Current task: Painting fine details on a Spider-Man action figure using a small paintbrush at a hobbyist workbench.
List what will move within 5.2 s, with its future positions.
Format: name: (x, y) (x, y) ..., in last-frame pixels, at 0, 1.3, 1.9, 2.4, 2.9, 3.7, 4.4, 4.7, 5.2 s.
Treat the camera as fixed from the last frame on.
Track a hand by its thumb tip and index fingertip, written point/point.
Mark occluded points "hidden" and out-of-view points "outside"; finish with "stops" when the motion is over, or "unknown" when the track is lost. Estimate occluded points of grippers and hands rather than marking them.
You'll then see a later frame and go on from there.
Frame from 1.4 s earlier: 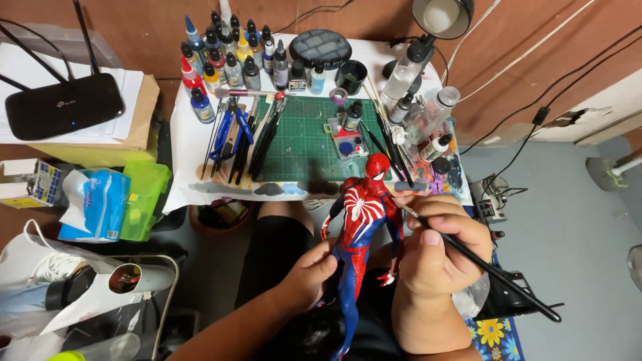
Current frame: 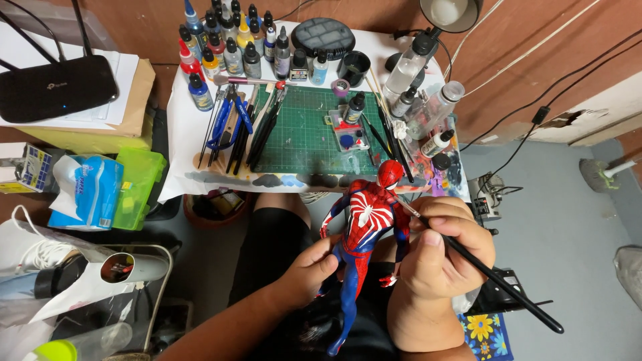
Spider-Man action figure: (359, 245) (318, 232) (306, 231) (308, 230) (322, 240) (326, 247) stops
long black fine-tipped paintbrush: (475, 262) (457, 174) (404, 131) (432, 149) (418, 252) (410, 272) stops
left hand: (336, 258)/(355, 247) (307, 250)/(316, 228) (291, 246)/(306, 229) (289, 247)/(310, 232) (301, 257)/(321, 243) (303, 262)/(326, 247) stops
right hand: (430, 230)/(436, 225) (429, 159)/(430, 156) (382, 130)/(383, 129) (405, 139)/(406, 136) (374, 228)/(378, 225) (372, 237)/(376, 236) stops

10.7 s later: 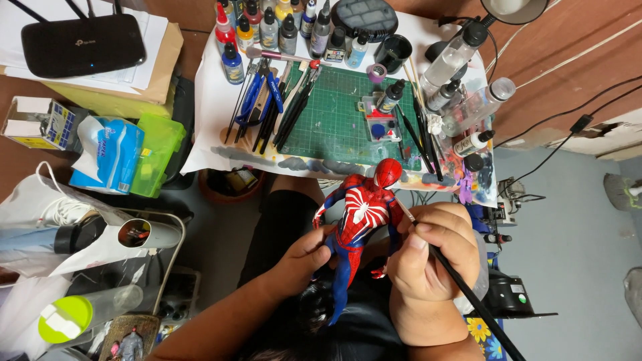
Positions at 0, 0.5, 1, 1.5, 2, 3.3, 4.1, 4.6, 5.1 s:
long black fine-tipped paintbrush: (460, 282) (469, 280) (469, 268) (454, 269) (452, 269) (449, 267) (449, 268) (456, 269) (450, 270)
right hand: (420, 232)/(423, 233) (427, 235)/(431, 232) (442, 237)/(442, 226) (423, 231)/(425, 229) (424, 232)/(427, 229) (421, 229)/(422, 228) (420, 231)/(420, 229) (427, 231)/(425, 227) (422, 229)/(418, 223)

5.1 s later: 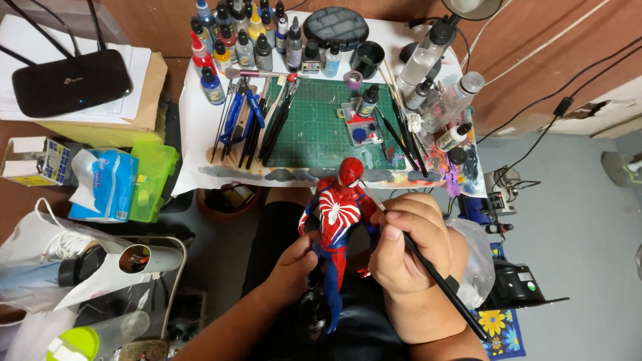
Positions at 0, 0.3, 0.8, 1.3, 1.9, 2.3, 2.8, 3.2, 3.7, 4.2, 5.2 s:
long black fine-tipped paintbrush: (423, 261) (427, 257) (421, 257) (420, 254) (421, 255) (422, 254) (422, 255) (422, 257) (421, 259) (429, 255) (464, 221)
right hand: (394, 225)/(391, 219) (395, 220)/(389, 214) (387, 216)/(383, 212) (388, 213)/(383, 210) (389, 213)/(384, 210) (389, 212)/(385, 209) (390, 214)/(385, 209) (390, 215)/(386, 211) (389, 216)/(385, 213) (397, 223)/(404, 215) (424, 215)/(423, 212)

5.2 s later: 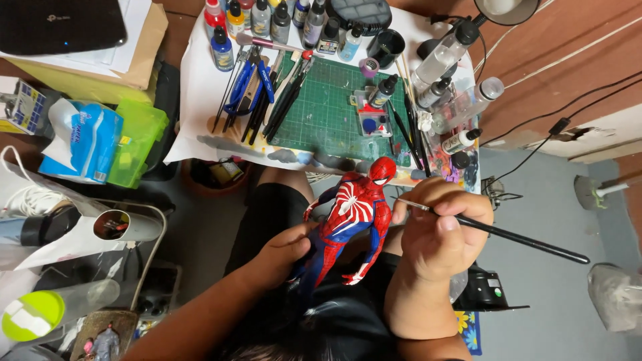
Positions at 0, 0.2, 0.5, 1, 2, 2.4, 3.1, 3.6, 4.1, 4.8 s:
right hand: (445, 218)/(443, 214) (442, 216)/(441, 213) (441, 216)/(440, 213) (440, 213)/(439, 212) (437, 208)/(437, 209) stops

